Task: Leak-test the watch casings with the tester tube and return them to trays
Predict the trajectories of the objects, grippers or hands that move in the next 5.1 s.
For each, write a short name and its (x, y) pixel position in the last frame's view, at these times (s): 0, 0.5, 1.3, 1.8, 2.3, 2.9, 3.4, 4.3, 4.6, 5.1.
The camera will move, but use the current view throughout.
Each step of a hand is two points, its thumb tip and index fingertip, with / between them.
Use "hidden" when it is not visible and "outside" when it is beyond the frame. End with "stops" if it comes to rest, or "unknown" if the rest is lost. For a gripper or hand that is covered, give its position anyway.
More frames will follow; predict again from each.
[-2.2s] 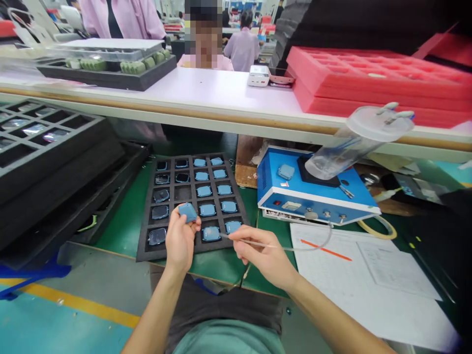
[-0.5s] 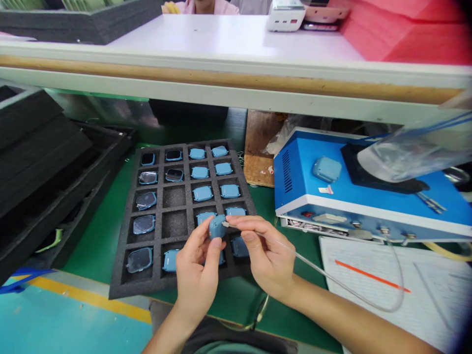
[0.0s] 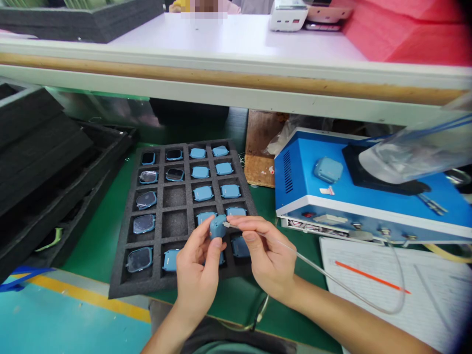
blue watch casing: (218, 227) (217, 228) (213, 219) stops
thin clear tester tube: (343, 286) (340, 286) (348, 278) (346, 277) stops
left hand: (218, 237)/(214, 218) (218, 236)/(216, 218) (216, 226)/(203, 211) (219, 227)/(202, 211) (226, 231)/(205, 213) (225, 229)/(204, 212) (223, 228)/(204, 213) stops

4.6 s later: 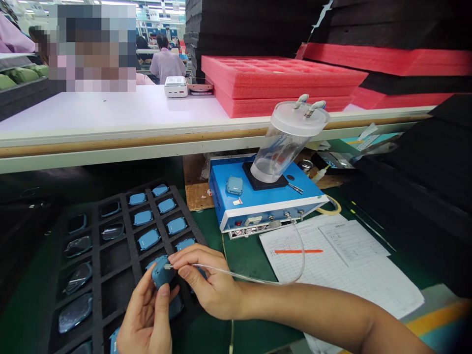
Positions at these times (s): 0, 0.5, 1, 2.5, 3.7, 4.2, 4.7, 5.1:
blue watch casing: (163, 272) (163, 273) (162, 272) (140, 328) (121, 337) (155, 301) (138, 312) (143, 316)
blue watch casing: (235, 185) (235, 185) (235, 185) (235, 185) (227, 181) (185, 265) (169, 273) (175, 277)
thin clear tester tube: (260, 281) (260, 281) (263, 283) outside (260, 352) (270, 338) (255, 348) (255, 352)
small white sticker: (237, 202) (237, 202) (237, 202) (237, 202) hidden hidden (231, 203) (183, 279)
left hand: (168, 279)/(154, 269) (167, 279)/(154, 268) (168, 280)/(153, 268) (154, 325)/(149, 309) (152, 305)/(152, 297) (181, 283)/(177, 267) (160, 294)/(161, 274) (166, 298)/(168, 277)
right hand: (179, 269)/(172, 274) (180, 269)/(171, 274) (178, 270)/(170, 274) outside (220, 200)/(223, 189) (219, 230)/(219, 214) (231, 203)/(239, 207) (173, 283)/(189, 279)

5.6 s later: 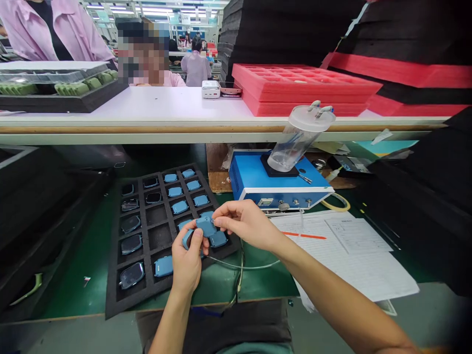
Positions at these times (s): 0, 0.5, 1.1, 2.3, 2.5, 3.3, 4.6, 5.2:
blue watch casing: (187, 239) (191, 242) (190, 236) (178, 251) (181, 249) (182, 250) (179, 246) (178, 245)
blue watch casing: (206, 225) (209, 231) (208, 224) (192, 225) (194, 224) (194, 224) (194, 220) (194, 220)
thin clear tester tube: (260, 267) (263, 265) (267, 263) (267, 234) (264, 234) (260, 231) (265, 227) (269, 228)
left hand: (203, 227)/(200, 223) (205, 230)/(205, 225) (208, 225)/(203, 223) (193, 231)/(188, 229) (196, 230)/(191, 230) (197, 231)/(193, 230) (194, 229)/(184, 228) (193, 227)/(182, 226)
right hand: (213, 222)/(213, 224) (214, 229)/(215, 232) (306, 220)/(306, 216) (212, 223)/(206, 224) (212, 224)/(205, 224) (212, 223)/(206, 225) (210, 218)/(204, 220) (211, 217)/(204, 220)

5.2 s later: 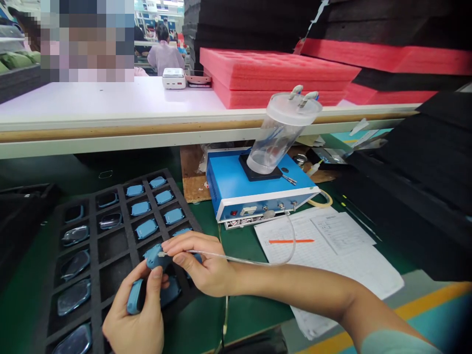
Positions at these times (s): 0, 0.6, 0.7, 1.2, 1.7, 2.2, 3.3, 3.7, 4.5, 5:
blue watch casing: (136, 296) (135, 297) (135, 296) (136, 297) (136, 296) (136, 297) (137, 295) (139, 299) (139, 303) (108, 324)
blue watch casing: (156, 257) (156, 257) (155, 257) (155, 257) (156, 257) (155, 257) (157, 257) (159, 259) (162, 261) (143, 277)
thin clear tester tube: (252, 263) (251, 263) (251, 263) (251, 263) (251, 262) (252, 263) (252, 263) (261, 266) (265, 261) (247, 294)
left hand: (158, 265)/(146, 262) (157, 264)/(146, 262) (157, 264)/(146, 263) (157, 265)/(146, 262) (157, 264)/(146, 262) (157, 265)/(146, 262) (158, 265)/(146, 262) (159, 268)/(152, 264) (158, 272)/(155, 265) (133, 296)/(137, 280)
right hand: (174, 258)/(166, 261) (174, 257)/(167, 261) (173, 258)/(167, 262) (174, 257)/(166, 262) (172, 257)/(166, 262) (173, 257)/(166, 262) (174, 257)/(165, 262) (174, 260)/(165, 265) (176, 264)/(166, 271) outside

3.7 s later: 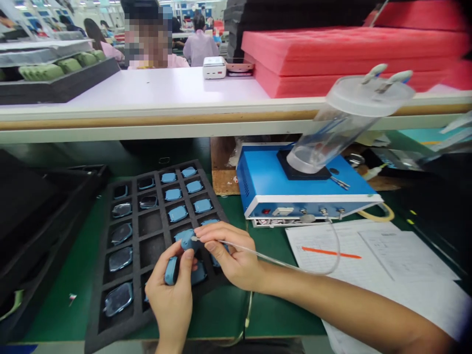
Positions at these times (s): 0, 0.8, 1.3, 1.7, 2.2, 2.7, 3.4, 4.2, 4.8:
blue watch casing: (172, 270) (172, 273) (149, 284) (179, 323) (199, 325) (238, 283) (283, 165) (262, 268) (236, 246)
blue watch casing: (188, 240) (192, 242) (177, 250) (214, 285) (228, 287) (255, 248) (285, 176) (281, 182) (281, 182)
thin clear tester tube: (289, 266) (294, 265) (272, 296) (286, 294) stops
small white sticker: hidden hidden hidden (231, 295) (246, 296) (280, 245) (288, 256) (265, 265) (271, 262)
left hand: (190, 248)/(182, 243) (189, 251)/(186, 244) (171, 266)/(171, 253) (208, 307)/(208, 282) (229, 309)/(222, 287) (259, 267)/(250, 252) (288, 169)/(284, 175) (270, 261)/(259, 256) (240, 238)/(232, 237)
right hand: (206, 242)/(198, 245) (207, 246)/(198, 251) outside (235, 305)/(218, 313) (254, 302)/(240, 317) (299, 254)/(286, 256) (304, 260)/(300, 272) (275, 269)/(263, 275) (283, 254)/(280, 266)

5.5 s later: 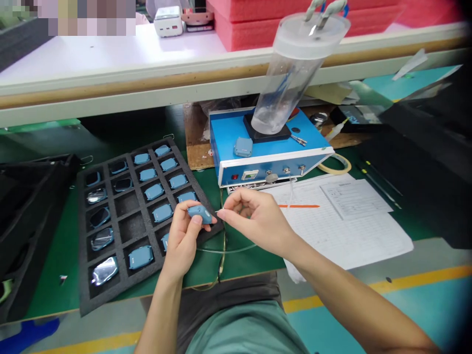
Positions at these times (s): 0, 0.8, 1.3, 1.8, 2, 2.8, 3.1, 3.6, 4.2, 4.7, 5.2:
blue watch casing: (200, 214) (197, 217) (189, 221) (174, 214) (162, 214) (178, 209) stops
thin clear tester tube: (251, 247) (251, 247) (251, 247) (258, 237) (255, 225) (258, 224) (253, 223) (255, 226) (257, 224) stops
left hand: (201, 214)/(201, 206) (197, 214)/(202, 204) (189, 217)/(191, 206) (178, 212)/(175, 204) (162, 212)/(162, 204) (183, 212)/(178, 203) (182, 213)/(177, 202) (184, 214)/(178, 203) (185, 215)/(180, 203) stops
right hand: (222, 213)/(229, 216) (202, 218)/(206, 212) (211, 214)/(218, 201) (263, 232)/(262, 235) (208, 247)/(206, 241) (197, 207)/(189, 207) (197, 212)/(188, 213) (194, 218)/(183, 220) (197, 212)/(186, 214) stops

